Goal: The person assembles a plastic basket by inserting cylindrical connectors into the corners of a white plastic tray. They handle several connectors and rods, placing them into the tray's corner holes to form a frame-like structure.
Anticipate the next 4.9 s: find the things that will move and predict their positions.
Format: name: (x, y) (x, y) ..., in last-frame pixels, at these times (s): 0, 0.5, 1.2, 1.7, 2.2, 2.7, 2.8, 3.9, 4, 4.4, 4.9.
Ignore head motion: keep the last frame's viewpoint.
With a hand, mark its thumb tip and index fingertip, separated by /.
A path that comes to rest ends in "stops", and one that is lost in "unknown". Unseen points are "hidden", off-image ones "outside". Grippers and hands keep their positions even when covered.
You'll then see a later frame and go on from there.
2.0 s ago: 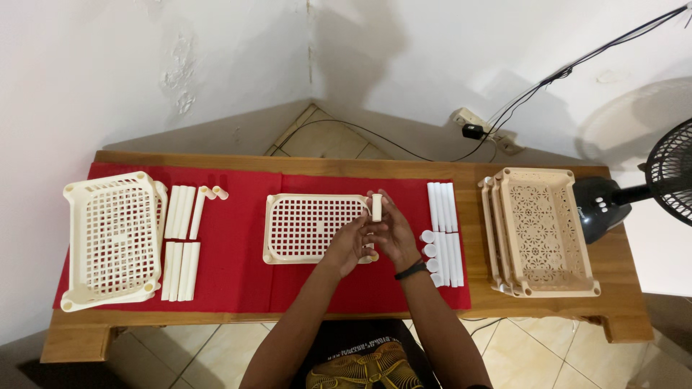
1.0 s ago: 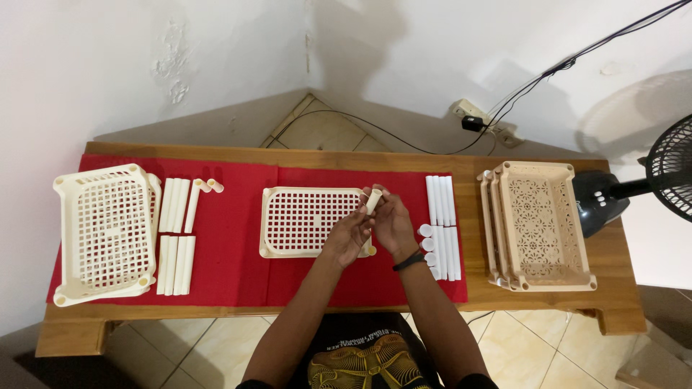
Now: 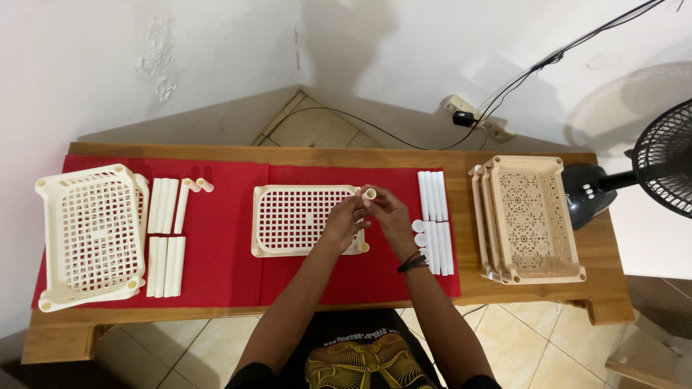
left hand: (357, 195)/(367, 194) (366, 183)/(364, 182) (370, 184)/(365, 187) (362, 178)/(361, 189) (366, 182)/(365, 184) (365, 183)/(364, 184) (365, 183)/(364, 184) (363, 181)/(363, 182) (363, 182)/(363, 182) (361, 183)/(360, 182) (360, 185)/(358, 186)
right hand: (367, 202)/(366, 187) (369, 194)/(369, 181) (377, 187)/(370, 182) (375, 185)/(369, 186) (374, 184)/(368, 184) (373, 184)/(368, 183) (373, 184)/(368, 184) (371, 183)/(367, 182) stops

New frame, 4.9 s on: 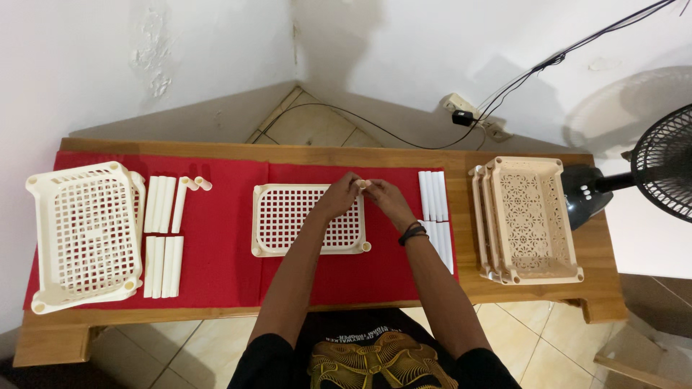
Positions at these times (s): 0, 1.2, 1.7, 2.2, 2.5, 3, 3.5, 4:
left hand: (361, 183)/(359, 184) (363, 188)/(361, 174) (365, 183)/(362, 174) (364, 184)/(363, 184) (366, 183)/(366, 178) (372, 185)/(367, 164) (364, 180)/(356, 156) (322, 183)/(312, 161)
right hand: (367, 183)/(364, 184) (374, 186)/(372, 183) (373, 185)/(370, 184) (374, 184)/(368, 186) (373, 185)/(371, 183) (379, 189)/(391, 168) (377, 187)/(396, 159) (338, 191)/(352, 159)

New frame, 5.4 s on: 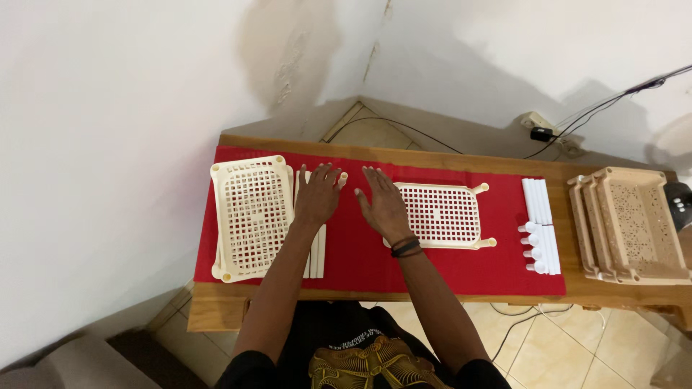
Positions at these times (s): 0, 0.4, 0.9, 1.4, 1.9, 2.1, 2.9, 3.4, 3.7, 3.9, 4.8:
short cream cylindrical connector: (343, 179) (343, 179) (343, 179) (343, 179) (351, 179) (352, 175) (359, 176) (359, 188) (359, 192) (359, 194) (391, 195)
left hand: (340, 183)/(337, 170) (345, 187)/(344, 171) (350, 184)/(349, 170) (352, 183)/(349, 170) (353, 185)/(351, 174) (356, 180)/(353, 172) (365, 171)/(360, 168) (355, 176)/(362, 188) (352, 183)/(365, 196) (353, 183)/(364, 198) (381, 184)/(391, 200)
right hand: (357, 194)/(367, 170) (357, 193)/(362, 173) (357, 188)/(361, 172) (357, 188)/(359, 173) (359, 186)/(359, 174) (361, 182)/(360, 169) (369, 177)/(365, 169) (370, 192)/(365, 180) (371, 195)/(363, 183) (371, 198)/(364, 185) (397, 198)/(388, 187)

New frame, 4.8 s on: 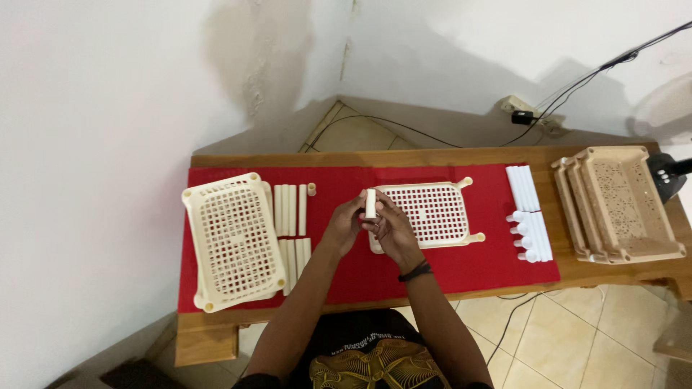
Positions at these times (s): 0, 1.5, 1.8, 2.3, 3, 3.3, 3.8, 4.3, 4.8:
short cream cylindrical connector: (371, 203) (429, 199) (429, 198) (426, 199) (420, 198) (415, 192) (423, 192) stops
left hand: (362, 189)/(375, 204) (425, 186)/(430, 194) (431, 200)/(420, 195) (422, 207)/(429, 206) (412, 202)/(414, 204) (407, 194)/(404, 189) (422, 197)/(416, 187) (429, 210)/(426, 195) (429, 217)/(432, 209)
right hand: (380, 202)/(371, 191) (440, 197)/(428, 189) (437, 192)/(425, 185) (435, 189)/(419, 183) (439, 189)/(425, 185) (431, 196)/(424, 187) (435, 198)/(429, 187) (430, 203)/(428, 191) (432, 196)/(426, 190)

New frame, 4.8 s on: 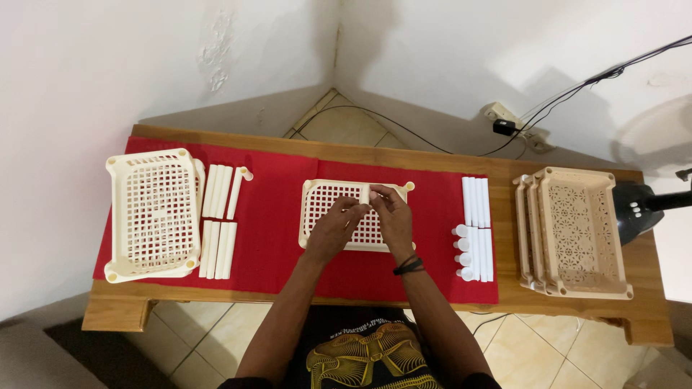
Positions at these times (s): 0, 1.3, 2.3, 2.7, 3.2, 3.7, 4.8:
short cream cylindrical connector: (364, 196) (365, 199) (359, 216) (345, 221) (324, 225) (316, 233) (316, 235)
left hand: (363, 217)/(368, 209) (369, 205)/(367, 187) (354, 225)/(352, 207) (344, 231)/(339, 216) (325, 234)/(319, 222) (314, 242)/(311, 228) (312, 242)/(312, 229)
right hand: (373, 195)/(371, 189) (368, 210)/(369, 198) (354, 224)/(359, 205) (346, 230)/(346, 211) (327, 232)/(325, 217) (321, 238)/(320, 227) (318, 239)/(319, 232)

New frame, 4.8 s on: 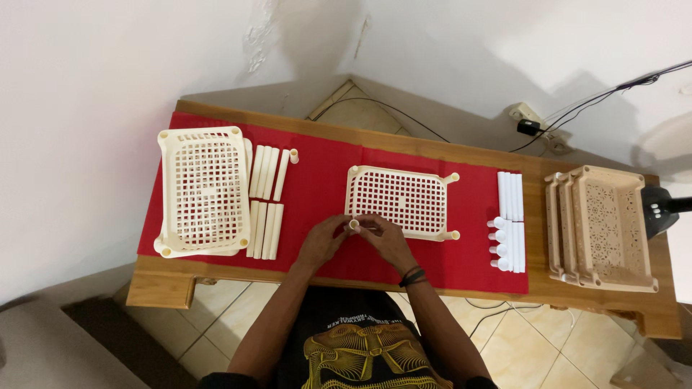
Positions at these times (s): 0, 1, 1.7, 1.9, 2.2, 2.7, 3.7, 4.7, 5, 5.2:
left hand: (350, 231)/(349, 218) (349, 219)/(350, 217) (352, 220)/(345, 207) (352, 220)/(345, 210) (352, 220)/(347, 213) (353, 221)/(352, 219) (352, 214)/(352, 207) (379, 197)/(371, 169) (369, 198)/(360, 172) (359, 195)/(351, 168)
right hand: (358, 228)/(356, 221) (361, 225)/(358, 220) (361, 221)/(364, 213) (361, 223)/(364, 214) (360, 223)/(363, 220) (359, 223)/(361, 222) (365, 221)/(366, 212) (393, 202)/(410, 173) (383, 202)/(399, 172) (368, 197)/(385, 167)

